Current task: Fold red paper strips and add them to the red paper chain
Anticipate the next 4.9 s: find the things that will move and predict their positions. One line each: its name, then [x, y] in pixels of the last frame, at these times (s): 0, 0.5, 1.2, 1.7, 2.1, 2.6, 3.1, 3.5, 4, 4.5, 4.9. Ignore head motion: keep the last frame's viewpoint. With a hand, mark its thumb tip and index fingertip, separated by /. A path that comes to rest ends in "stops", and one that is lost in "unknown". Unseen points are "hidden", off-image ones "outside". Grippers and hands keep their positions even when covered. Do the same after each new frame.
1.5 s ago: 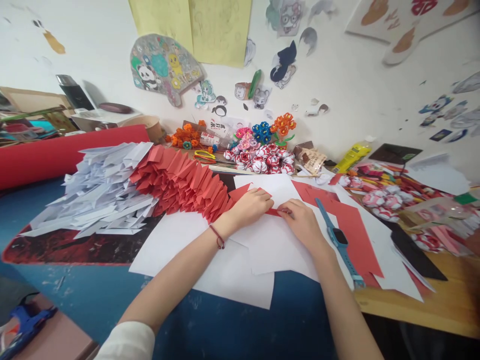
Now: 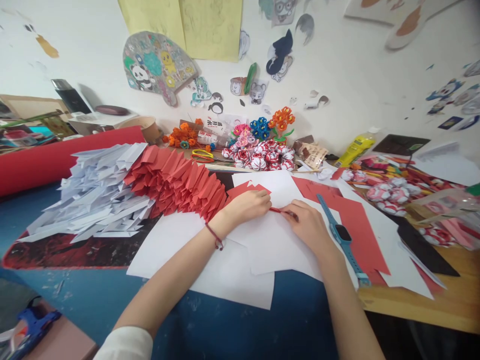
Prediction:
folded red paper strip: [276, 210] [274, 210] [276, 209] [277, 207] [279, 207] [277, 211] [143, 169] [152, 164] hidden hidden hidden
small red paper rectangle: hidden hidden hidden hidden hidden hidden [249, 202] [249, 202] [249, 202] [249, 202] [263, 193]
left hand: [266, 206]/[262, 208] [262, 207]/[259, 209] [267, 208]/[263, 206] [273, 207]/[269, 207] [278, 206]/[267, 204] [263, 212]/[261, 212] [156, 171]/[159, 178] [161, 170]/[160, 181] [195, 189]/[196, 196] [254, 187]/[254, 189] [261, 199]/[252, 190]
right hand: [286, 212]/[281, 215] [285, 212]/[281, 214] [282, 212]/[279, 211] [281, 208]/[280, 210] [287, 207]/[284, 209] [287, 208]/[286, 215] [286, 207]/[278, 206] [281, 212]/[274, 211] [283, 208]/[277, 208] [284, 204]/[277, 205] [281, 193]/[275, 194]

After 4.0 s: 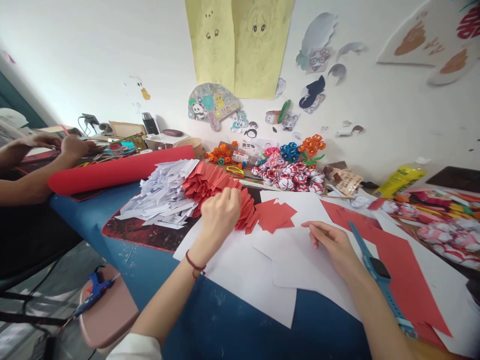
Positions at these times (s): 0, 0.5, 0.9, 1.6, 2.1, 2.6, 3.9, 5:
small red paper rectangle: [275, 215] [275, 215] [290, 210] [303, 205] [302, 205] [306, 205] [313, 206] [303, 214]
left hand: [234, 197]/[233, 203] [282, 204]/[281, 205] [288, 216]/[279, 207] [298, 197]/[297, 200] [294, 205]/[292, 207] [299, 208]/[296, 208] [306, 214]/[310, 203] [306, 209]/[305, 213]
right hand: [310, 227]/[303, 226] [311, 224]/[304, 224] [308, 214]/[301, 213] [303, 207]/[301, 211] [300, 209]/[304, 219] [306, 207]/[304, 217] [313, 207]/[308, 209] [311, 208]/[310, 221]

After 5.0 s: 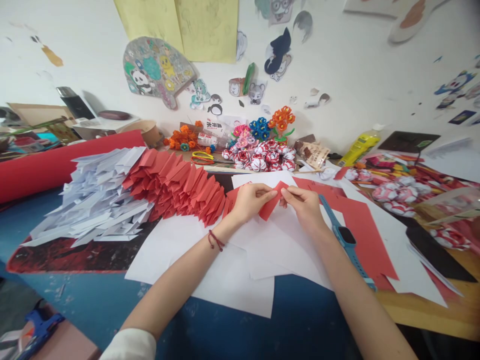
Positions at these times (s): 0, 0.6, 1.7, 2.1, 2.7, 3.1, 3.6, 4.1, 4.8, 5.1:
small red paper rectangle: [273, 201] [271, 206] [272, 207] [276, 210] [276, 206] [279, 202] [286, 195] [284, 193] [283, 193] [296, 186]
left hand: [278, 192]/[277, 196] [276, 185]/[275, 189] [275, 185]/[275, 191] [278, 188]/[271, 199] [282, 191]/[271, 202] [283, 195]/[273, 204] [286, 198]/[276, 207] [278, 194]/[275, 202] stops
right hand: [283, 190]/[283, 204] [279, 194]/[282, 208] [279, 193]/[282, 207] [279, 194]/[284, 207] [281, 191]/[281, 202] [286, 188]/[289, 203] [298, 182]/[299, 197] [293, 183]/[293, 196] [290, 184]/[291, 193] [311, 177]/[313, 189]

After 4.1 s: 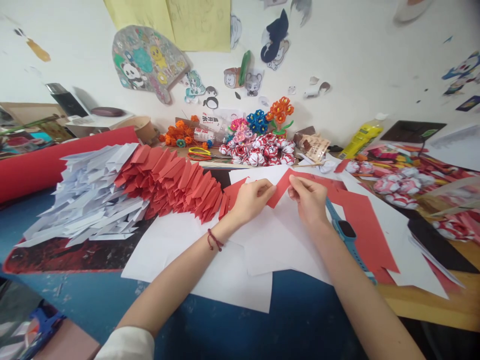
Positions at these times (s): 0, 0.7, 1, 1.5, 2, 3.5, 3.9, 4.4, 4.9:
small red paper rectangle: [281, 188] [280, 188] [294, 180] [274, 180] [280, 208] [273, 175] [265, 182] [263, 184] [268, 185]
left hand: [276, 189]/[273, 197] [271, 189]/[273, 196] [269, 188]/[271, 194] [261, 176]/[262, 186] [268, 192]/[266, 200] [263, 170]/[262, 181] [263, 179]/[258, 189] [260, 179]/[258, 192] [270, 182]/[268, 183]
right hand: [291, 177]/[291, 190] [288, 178]/[289, 187] [310, 171]/[312, 183] [287, 180]/[290, 187] [273, 191]/[270, 199] [282, 168]/[277, 168] [267, 183]/[265, 175] [262, 191]/[263, 181] [268, 188]/[264, 178]

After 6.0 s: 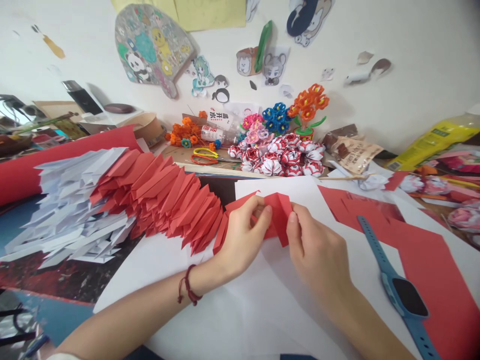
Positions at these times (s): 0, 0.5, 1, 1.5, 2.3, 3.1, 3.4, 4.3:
small red paper rectangle: [281, 217] [281, 226] [278, 229] [281, 225] [285, 226] [283, 230] [284, 231] [286, 233]
left hand: [272, 208]/[272, 216] [273, 209]/[272, 217] [269, 206]/[271, 207] [275, 210]/[281, 209] [285, 210]/[277, 208] [284, 209]/[275, 213] [283, 208]/[275, 211] [281, 205]/[276, 210]
right hand: [292, 218]/[285, 210] [284, 217]/[284, 227] [281, 217]/[294, 240] [284, 211]/[286, 225] [281, 215]/[287, 229] [278, 218]/[278, 225] [279, 218]/[280, 229] [281, 216]/[284, 230]

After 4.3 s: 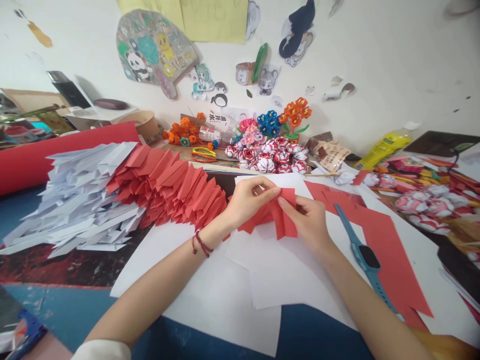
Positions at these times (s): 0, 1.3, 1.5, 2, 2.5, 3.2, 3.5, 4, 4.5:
small red paper rectangle: [284, 212] [281, 210] [281, 197] [291, 186] [288, 182] [283, 181] [280, 181] [285, 180] [289, 177]
left hand: [281, 190]/[276, 195] [277, 191]/[268, 201] [271, 186]/[268, 192] [279, 202]/[271, 207] [278, 201]/[264, 206] [274, 202]/[272, 204] [273, 198]/[271, 202] [274, 197]/[275, 197] [278, 195]/[276, 196]
right hand: [280, 199]/[281, 212] [276, 202]/[272, 199] [279, 199]/[278, 198] [293, 191]/[294, 188] [283, 197]/[282, 205] [283, 196]/[284, 203] [285, 195]/[283, 203] [286, 196]/[285, 204] [282, 200]/[280, 201]

